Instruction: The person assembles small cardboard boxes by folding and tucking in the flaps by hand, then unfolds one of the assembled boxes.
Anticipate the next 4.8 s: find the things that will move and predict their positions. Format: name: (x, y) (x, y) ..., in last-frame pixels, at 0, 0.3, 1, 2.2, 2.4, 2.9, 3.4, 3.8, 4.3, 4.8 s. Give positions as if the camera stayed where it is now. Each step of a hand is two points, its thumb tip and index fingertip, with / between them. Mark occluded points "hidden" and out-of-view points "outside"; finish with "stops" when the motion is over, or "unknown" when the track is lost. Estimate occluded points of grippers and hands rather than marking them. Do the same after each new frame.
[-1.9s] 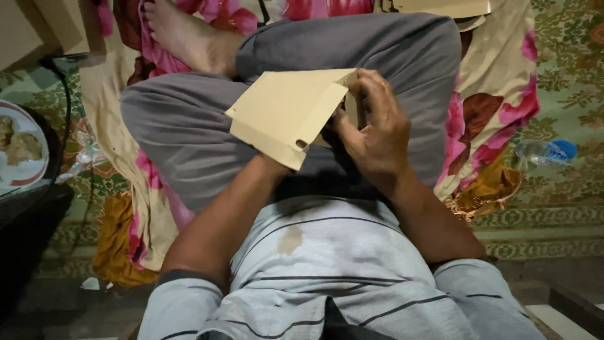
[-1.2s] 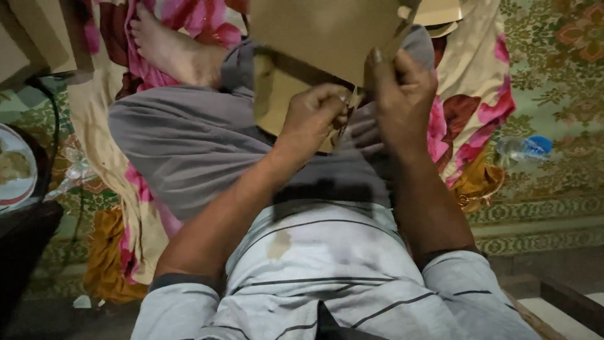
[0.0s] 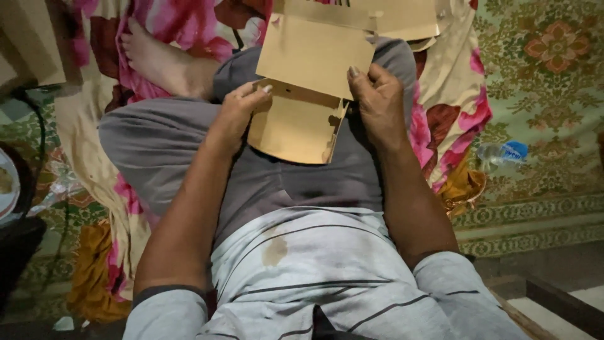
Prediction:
small brown cardboard box with hinged lid: (307, 87) (307, 84) (289, 87) (284, 92) (284, 93) (285, 93) (285, 94) (282, 87) (288, 97) (274, 95)
left hand: (266, 93)/(274, 86) (275, 106)/(270, 91) (248, 110)/(246, 93) (226, 118)/(208, 104) (239, 123)/(238, 107) (321, 116)/(325, 119) (323, 116)/(325, 124) (287, 105)/(297, 95) (207, 99)/(207, 94) (217, 89)/(225, 83)
right hand: (352, 74)/(345, 76) (352, 69)/(349, 77) (328, 105)/(341, 96) (335, 108)/(333, 108) (336, 107)/(333, 109) (334, 109)/(333, 111) (333, 111)/(333, 111) (332, 108)/(330, 109) (330, 107)/(336, 111) (321, 106)/(330, 108)

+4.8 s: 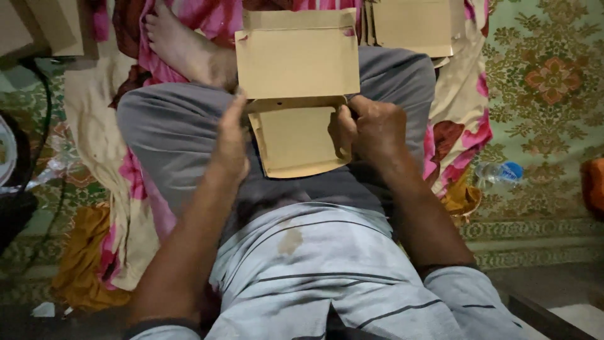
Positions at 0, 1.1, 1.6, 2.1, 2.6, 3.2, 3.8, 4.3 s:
small brown cardboard box with hinged lid: (298, 94) (305, 85) (313, 86) (325, 84) (325, 85) (325, 88) (321, 91) (319, 92)
left hand: (247, 81)/(248, 77) (276, 120)/(269, 90) (288, 130)/(281, 95) (287, 133)/(288, 109) (268, 118)/(272, 100) (263, 107)/(271, 101) (284, 125)/(282, 107) (253, 104)/(276, 106)
right hand: (344, 111)/(351, 114) (348, 106)/(350, 112) (321, 105)/(324, 96) (290, 117)/(274, 93) (281, 112)/(269, 100) (284, 98)/(271, 96) (282, 119)/(265, 85) (279, 121)/(268, 88)

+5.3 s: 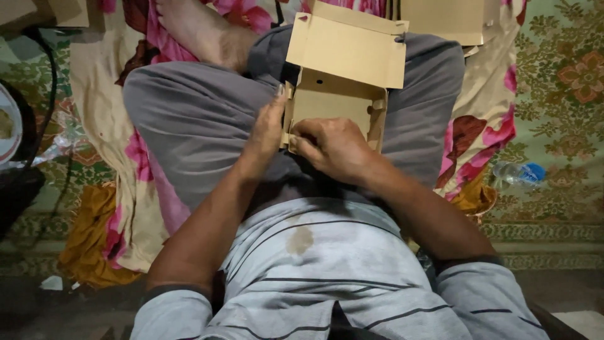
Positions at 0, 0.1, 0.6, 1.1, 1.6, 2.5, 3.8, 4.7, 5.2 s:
small brown cardboard box with hinged lid: (341, 81) (340, 80) (339, 80) (338, 80) (334, 81) (324, 81) (340, 116) (386, 111) (385, 117)
left hand: (294, 77)/(303, 97) (290, 81)/(298, 96) (279, 78)/(294, 86) (276, 80)/(289, 87) (273, 72)/(283, 82) (260, 84)/(282, 87) (320, 164)/(323, 135) (378, 160)/(379, 160) (392, 167)/(391, 169)
right hand: (297, 143)/(297, 139) (295, 146)/(298, 142) (293, 147)/(293, 149) (287, 146)/(284, 137) (288, 142)/(288, 137) (280, 158)/(287, 152) (399, 173)/(396, 156) (378, 178)/(405, 161) (387, 171)/(397, 186)

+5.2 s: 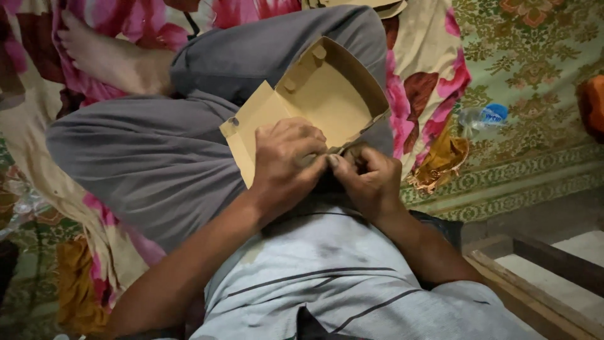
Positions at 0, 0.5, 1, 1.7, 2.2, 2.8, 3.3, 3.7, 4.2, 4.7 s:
small brown cardboard box with hinged lid: (310, 104) (316, 107) (312, 106) (303, 109) (305, 108) (302, 107) (298, 105) (270, 96) (258, 95) (263, 95)
left hand: (329, 155)/(327, 157) (338, 152)/(337, 155) (316, 141)/(319, 143) (311, 158)/(319, 152) (311, 158)/(321, 152) (309, 157)/(313, 157) (306, 151)/(316, 143) (261, 126)/(272, 122) (261, 119)/(270, 116) (266, 119)/(271, 122)
right hand: (330, 158)/(346, 169) (352, 157)/(356, 171) (349, 155)/(346, 150) (338, 153)/(341, 151) (339, 152)/(339, 151) (333, 154)/(335, 153) (332, 147)/(333, 145) (292, 112)/(288, 114) (282, 110)/(282, 116) (288, 113)/(290, 117)

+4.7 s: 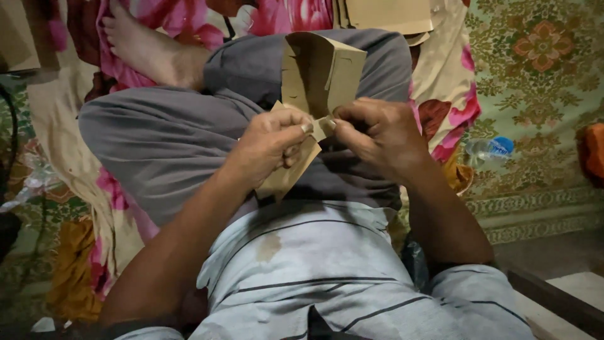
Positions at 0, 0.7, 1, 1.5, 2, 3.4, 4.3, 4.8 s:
left hand: (307, 128)/(310, 132) (312, 140)/(313, 135) (307, 139)/(311, 128) (311, 138)/(315, 131) (309, 139)/(312, 132) (312, 134)/(313, 128) (315, 135)/(319, 130) (321, 128)/(324, 121)
right hand: (334, 125)/(335, 129) (333, 129)/(334, 128) (336, 127)/(333, 125) (334, 127)/(334, 125) (331, 127)/(330, 127) (331, 128)/(333, 126) (341, 122)/(341, 124) (345, 117)/(345, 119)

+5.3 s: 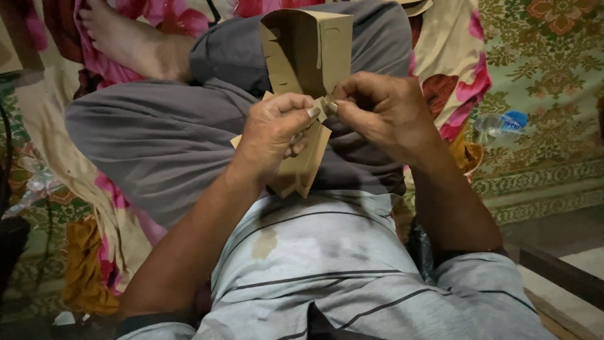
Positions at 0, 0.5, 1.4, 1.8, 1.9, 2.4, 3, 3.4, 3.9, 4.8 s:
small brown cardboard box with hinged lid: (299, 93) (294, 93) (303, 99) (306, 99) (306, 96) (308, 79) (302, 71) (310, 76) (325, 81) (326, 75)
left hand: (316, 114)/(315, 108) (314, 115)/(313, 108) (319, 127)/(329, 115) (321, 121)/(331, 114) (318, 118)/(328, 109) (313, 96)/(322, 89) (304, 95)/(312, 83) (317, 88)/(333, 80) (343, 93)/(356, 93) (346, 92)/(354, 88)
right hand: (338, 108)/(335, 108) (329, 111)/(332, 107) (347, 121)/(350, 120) (351, 119)/(351, 120) (347, 115)/(349, 112) (348, 91)/(355, 60) (345, 120)/(359, 61) (325, 146)/(353, 92) (366, 125)/(374, 94) (364, 94)/(372, 92)

